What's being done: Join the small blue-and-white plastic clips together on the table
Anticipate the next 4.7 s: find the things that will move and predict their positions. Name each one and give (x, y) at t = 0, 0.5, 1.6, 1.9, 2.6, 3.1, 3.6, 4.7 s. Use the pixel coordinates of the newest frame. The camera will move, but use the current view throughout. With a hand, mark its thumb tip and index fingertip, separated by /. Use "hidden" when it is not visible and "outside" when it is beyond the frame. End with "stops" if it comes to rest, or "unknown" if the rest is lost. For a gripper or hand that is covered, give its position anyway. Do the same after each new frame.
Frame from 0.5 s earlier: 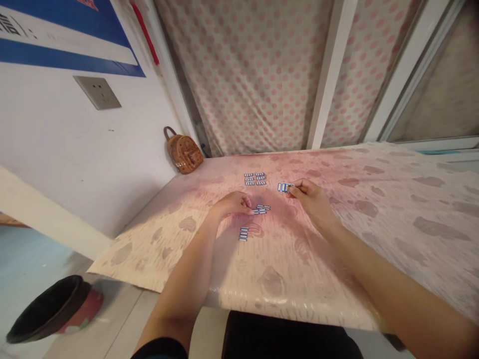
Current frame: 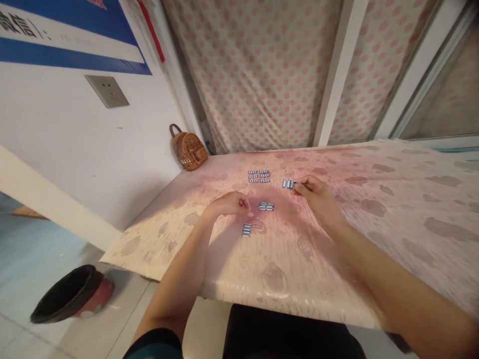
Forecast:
blue-and-white striped clip block: (246, 230) (252, 223) (282, 184) (283, 186) (282, 185) (280, 184) (281, 185) (283, 187)
left hand: (252, 217)/(249, 212) (254, 215)/(251, 213) (283, 182)/(282, 183) (285, 183)/(284, 184) (281, 183)/(280, 185) stops
right hand: (291, 182)/(295, 187) (295, 183)/(297, 189) (293, 183)/(293, 187) (292, 184)/(292, 188) (287, 190)/(282, 181) (290, 186)/(290, 182) (291, 186)/(291, 187) (288, 186)/(291, 188)

